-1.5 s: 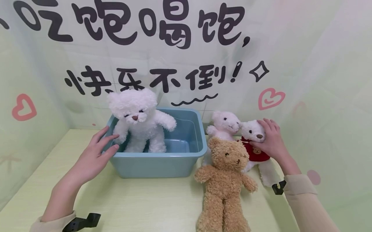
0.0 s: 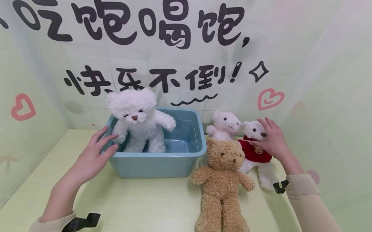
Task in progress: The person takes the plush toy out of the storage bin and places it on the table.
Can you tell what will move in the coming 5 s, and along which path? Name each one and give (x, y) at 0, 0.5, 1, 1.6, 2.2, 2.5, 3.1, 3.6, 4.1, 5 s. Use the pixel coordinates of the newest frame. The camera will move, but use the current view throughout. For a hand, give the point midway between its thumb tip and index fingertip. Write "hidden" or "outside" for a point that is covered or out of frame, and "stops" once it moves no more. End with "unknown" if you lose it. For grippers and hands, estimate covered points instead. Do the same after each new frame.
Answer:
fluffy white teddy bear: (142, 126) (142, 126) (142, 126) (142, 126) (142, 126) (142, 126) (142, 126) (137, 126) (139, 128) (150, 126)
right hand: (248, 131) (236, 119) (210, 115) (181, 112) (151, 113) (139, 113) (130, 113) (120, 114) (127, 115) (138, 110)

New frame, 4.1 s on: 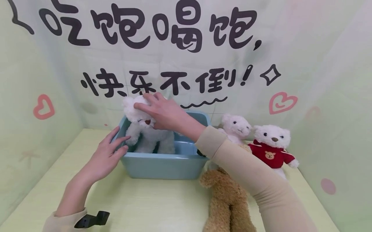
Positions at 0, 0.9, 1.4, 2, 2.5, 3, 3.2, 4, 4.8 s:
fluffy white teddy bear: (149, 129) (160, 127) (170, 127) (179, 123) (188, 116) (194, 105) (200, 100) (211, 92) (236, 84)
right hand: (139, 116) (149, 112) (159, 112) (174, 108) (189, 101) (198, 88) (206, 83) (224, 71) (253, 65)

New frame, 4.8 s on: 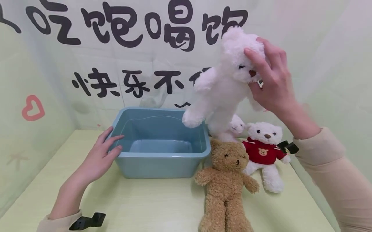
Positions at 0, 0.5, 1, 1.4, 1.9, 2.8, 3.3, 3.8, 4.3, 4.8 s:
fluffy white teddy bear: (228, 82) (251, 92) (273, 103) (284, 115) (291, 128) (291, 159) (282, 172) (273, 180) (269, 182) (270, 182)
right hand: (245, 63) (267, 73) (289, 86) (298, 99) (303, 110) (291, 137) (278, 148) (266, 153) (262, 155) (258, 154)

